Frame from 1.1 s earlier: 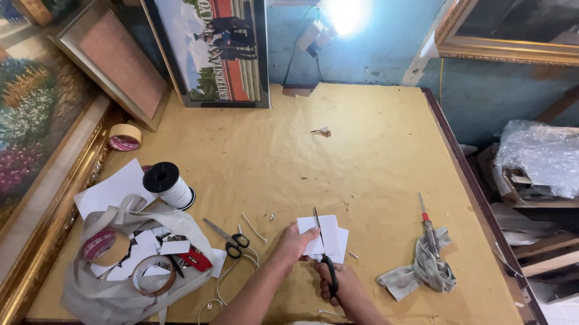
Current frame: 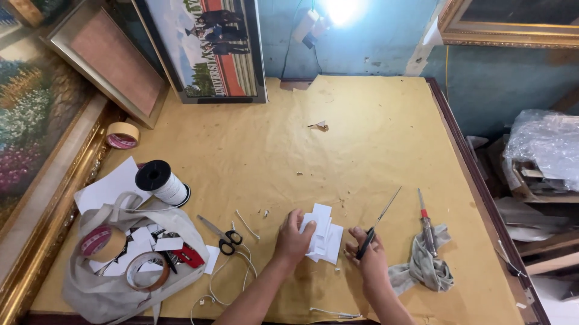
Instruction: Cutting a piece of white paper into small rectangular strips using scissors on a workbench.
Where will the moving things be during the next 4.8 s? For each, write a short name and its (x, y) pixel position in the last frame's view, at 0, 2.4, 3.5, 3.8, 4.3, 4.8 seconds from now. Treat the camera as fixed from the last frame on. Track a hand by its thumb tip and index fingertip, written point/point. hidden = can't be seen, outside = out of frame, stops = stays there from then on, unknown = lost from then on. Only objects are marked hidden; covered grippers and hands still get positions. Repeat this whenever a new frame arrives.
large black-handled scissors: (374, 227) (359, 203) (357, 230) (348, 228) (338, 229) (344, 225)
white paper sheet: (110, 188) (124, 198) (323, 234) (315, 232) (305, 235) (309, 232)
small white paper piece: (308, 232) (294, 229) hidden hidden hidden hidden
left hand: (310, 223)/(302, 211) (91, 197)/(102, 190) (316, 224)/(316, 219) (307, 228)/(312, 230) (300, 231)/(285, 251) (298, 226)/(287, 246)
right hand: (356, 229)/(356, 231) (337, 212)/(339, 216) (330, 252)/(330, 241) (322, 249)/(326, 242) (311, 253)/(310, 242) (313, 251)/(314, 236)

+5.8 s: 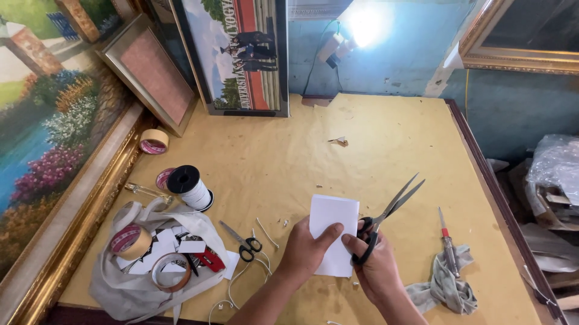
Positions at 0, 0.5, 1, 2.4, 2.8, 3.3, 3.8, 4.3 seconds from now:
large black-handled scissors: (380, 219) (382, 223) (400, 206) (353, 217) (327, 250) (334, 232) (325, 238) (333, 240)
white paper sheet: (333, 235) (335, 239) (337, 248) (301, 208) (282, 204) (300, 202) (290, 204) (307, 214)
left hand: (340, 225)/(337, 224) (344, 228)/(340, 228) (344, 238)/(346, 236) (295, 196)/(300, 201) (273, 195)/(282, 204) (294, 190)/(299, 197) (286, 194)/(289, 197) (304, 203)/(308, 203)
right hand: (345, 235)/(355, 228) (348, 240)/(356, 233) (364, 222)/(371, 213) (339, 234)/(332, 238) (351, 263)/(324, 298) (354, 239)/(325, 272) (333, 247)/(331, 274) (340, 244)/(332, 271)

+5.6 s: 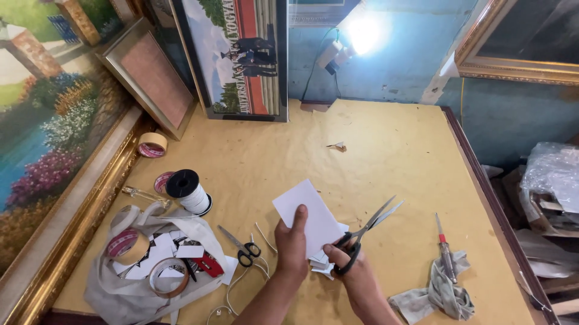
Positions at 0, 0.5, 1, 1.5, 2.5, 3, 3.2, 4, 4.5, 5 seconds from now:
large black-handled scissors: (361, 232) (386, 220) (342, 244) (335, 256) (335, 256) (333, 257) (333, 257) (340, 259) (341, 256) (326, 262)
white paper sheet: (308, 218) (328, 224) (307, 214) (317, 216) (317, 217) (316, 218) (316, 219) (319, 238) (311, 232) (316, 223)
left hand: (301, 206)/(304, 206) (316, 226)/(317, 215) (299, 220)/(297, 207) (310, 222)/(307, 211) (312, 222)/(308, 212) (310, 223)/(307, 214) (311, 226)/(309, 218) (321, 244)/(315, 238) (313, 238)/(311, 231) (318, 230)/(319, 222)
right hand: (325, 248)/(331, 251) (355, 232)/(359, 233) (332, 259)/(334, 272) (325, 268)/(332, 284) (325, 267)/(331, 285) (322, 270)/(335, 290) (324, 268)/(331, 289) (329, 270)/(332, 289) (330, 265)/(328, 282) (317, 275)/(324, 291)

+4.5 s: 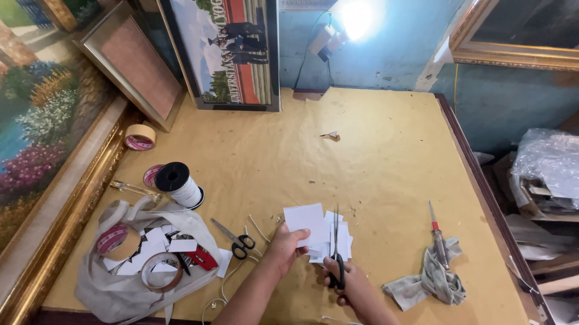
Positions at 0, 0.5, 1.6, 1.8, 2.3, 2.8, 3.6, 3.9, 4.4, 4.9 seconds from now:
large black-handled scissors: (337, 248) (322, 255) (323, 252) (322, 250) (325, 252) (324, 252) (323, 255) (330, 249) (338, 246) (404, 235)
white paper sheet: (306, 225) (311, 215) (313, 214) (311, 214) (317, 215) (317, 215) (313, 218) (320, 225) (319, 230) (319, 238)
left hand: (308, 230)/(307, 223) (313, 223)/(314, 215) (309, 220)/(311, 214) (306, 219)/(307, 215) (312, 222)/(313, 214) (311, 222)/(315, 214) (310, 214)/(312, 218) (322, 224)/(322, 227) (329, 229)/(331, 234) (314, 215)/(306, 215)
right hand: (326, 258)/(324, 274) (313, 269)/(320, 284) (315, 264)/(321, 280) (317, 266)/(320, 279) (318, 265)/(325, 280) (319, 264)/(326, 280) (315, 268)/(322, 291) (319, 260)/(331, 282) (327, 254)/(332, 275) (386, 234)/(383, 237)

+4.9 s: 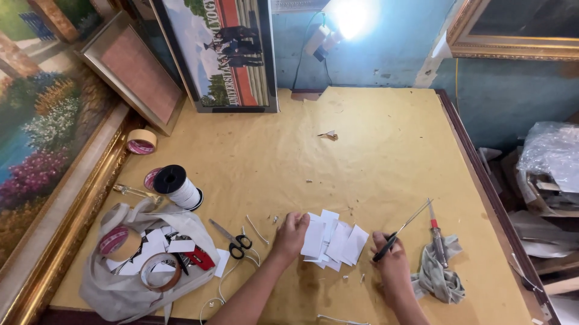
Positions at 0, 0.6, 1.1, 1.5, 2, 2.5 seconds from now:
large black-handled scissors: (397, 233) (381, 235) (383, 230) (395, 252) (397, 257) (397, 257)
pile of white paper strips: (336, 240) (336, 240) (336, 240) (330, 240) (324, 248) (330, 258)
left hand: (306, 215)/(300, 215) (284, 227)/(283, 223) (282, 236)/(285, 233) (319, 227)/(309, 213) (323, 246)/(318, 220) (321, 243)/(309, 217)
right hand: (377, 232)/(375, 236) (363, 263)/(374, 243) (386, 248)/(398, 250) (396, 277)/(387, 267) (329, 234)/(339, 219) (342, 233)/(337, 221)

